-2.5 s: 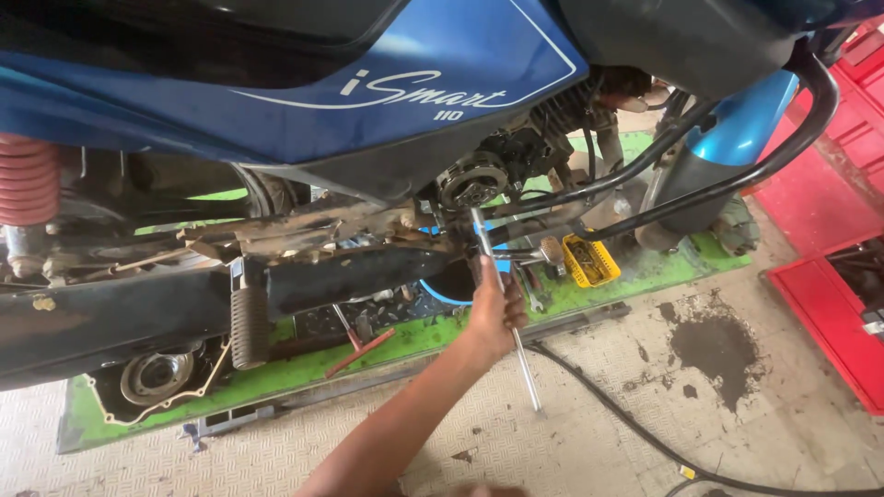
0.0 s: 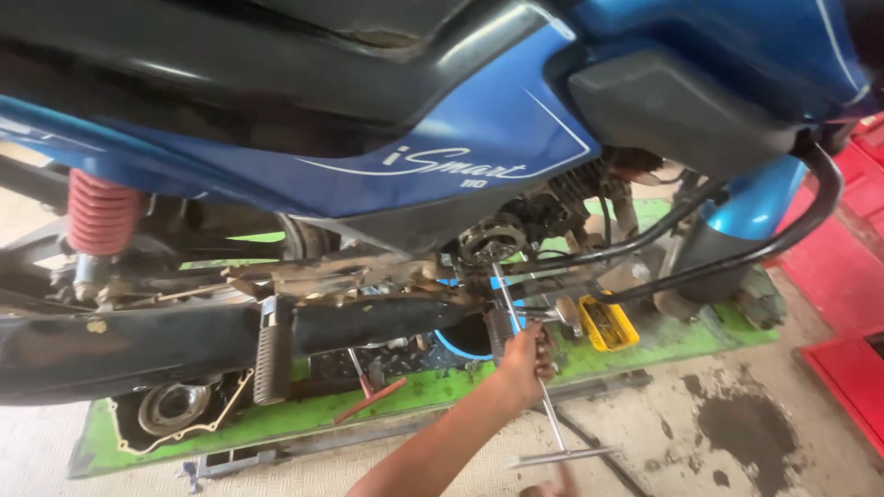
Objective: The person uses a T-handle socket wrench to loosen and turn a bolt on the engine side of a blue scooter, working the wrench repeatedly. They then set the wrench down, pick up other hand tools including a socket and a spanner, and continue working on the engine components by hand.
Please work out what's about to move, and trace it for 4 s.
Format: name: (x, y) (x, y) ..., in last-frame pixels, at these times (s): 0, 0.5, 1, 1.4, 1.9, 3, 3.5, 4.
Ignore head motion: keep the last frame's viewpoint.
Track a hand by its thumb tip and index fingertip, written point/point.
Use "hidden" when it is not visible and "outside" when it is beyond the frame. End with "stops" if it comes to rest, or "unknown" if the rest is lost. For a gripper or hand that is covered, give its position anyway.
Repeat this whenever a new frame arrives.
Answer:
chrome T-handle socket wrench: (529, 359) (515, 362) (518, 367) (543, 375) (531, 360) (537, 355) (533, 357) (524, 371)
left hand: (538, 323)/(536, 337) (520, 325)/(518, 340) (502, 312)/(521, 319) (534, 319)/(548, 321) (525, 305)/(534, 309) (545, 319)/(552, 318) (544, 320)/(555, 326) (503, 322)/(524, 345)

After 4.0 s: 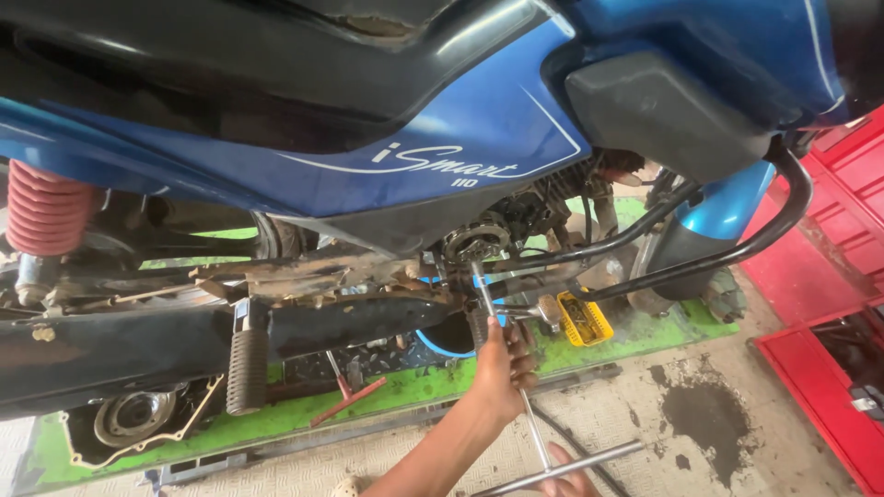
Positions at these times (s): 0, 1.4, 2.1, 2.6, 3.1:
chrome T-handle socket wrench: (512, 367) (504, 347) (513, 341) (508, 342) (504, 357)
left hand: (492, 318)/(514, 342) (491, 303)/(509, 329) (500, 281)/(516, 306) (518, 294)/(509, 310) (486, 296)/(501, 323)

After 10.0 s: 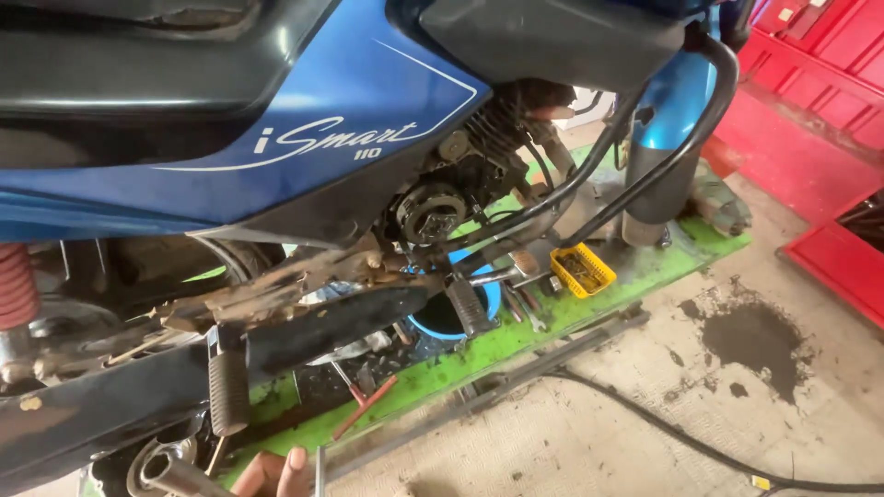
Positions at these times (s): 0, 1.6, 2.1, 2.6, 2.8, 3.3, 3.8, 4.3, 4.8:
chrome T-handle socket wrench: (320, 476) hidden (412, 324) (408, 301) (402, 307) (402, 299) (433, 321) (484, 404) (417, 465)
large grey tubular socket: (186, 478) hidden hidden (278, 425) stops
small dark bolt: hidden hidden hidden (432, 249) (429, 252) (450, 252) (506, 311) (552, 359) hidden
right hand: (847, 470)/(810, 466) (432, 238)/(436, 233) (434, 245)/(437, 244) (432, 252)/(438, 247) (430, 257)/(437, 249) (450, 265)/(456, 262) (507, 305)/(496, 311) (541, 352)/(541, 361) (589, 299)/(585, 309)

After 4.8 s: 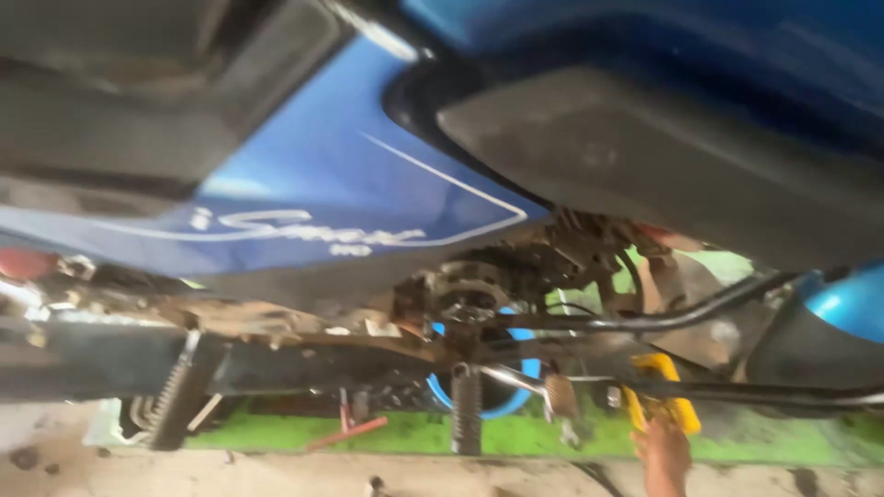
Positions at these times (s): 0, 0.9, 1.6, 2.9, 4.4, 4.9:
chrome T-handle socket wrench: (374, 487) (416, 321) (420, 315) (422, 313) (415, 305) (401, 312)
small dark bolt: hidden hidden hidden hidden (496, 346) (638, 406)
left hand: (373, 465)/(374, 452) (453, 292)/(442, 294) (454, 290)/(448, 296) (456, 291)/(452, 293) (456, 288)/(444, 283) (440, 289)/(429, 285)
right hand: (656, 411)/(645, 416) (471, 308)/(461, 304) (472, 312)/(469, 310) (476, 307)/(469, 309) (488, 360)/(494, 352) (636, 405)/(640, 404)

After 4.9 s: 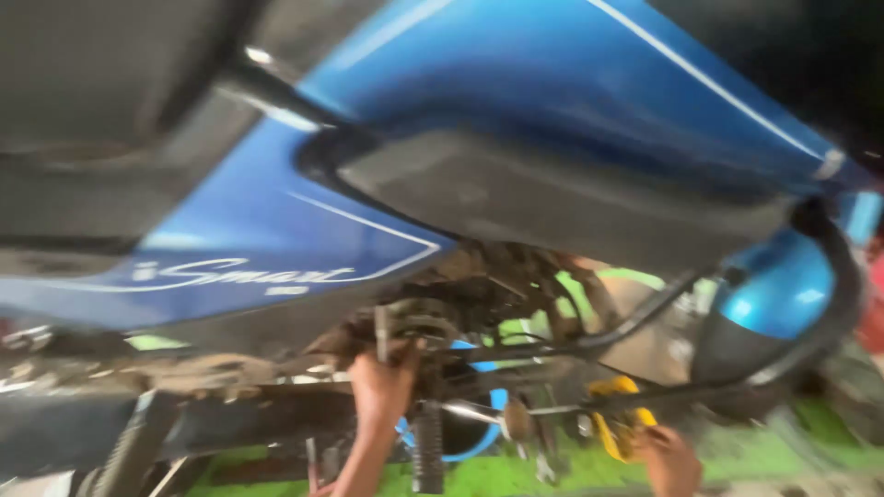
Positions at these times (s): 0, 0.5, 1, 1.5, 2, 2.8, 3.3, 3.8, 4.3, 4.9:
chrome T-handle socket wrench: (384, 363) (396, 356) (394, 353) (396, 354) (400, 354) (400, 343) (402, 341) (404, 339) (402, 345) (401, 347)
left hand: (418, 336)/(408, 334) (425, 331)/(416, 333) (411, 316)/(414, 351) (412, 319)/(409, 349) (413, 321)/(412, 345) (411, 315)/(410, 340) (412, 313)/(408, 339) (415, 315)/(413, 338) (414, 320)/(412, 347) (415, 323)/(421, 335)

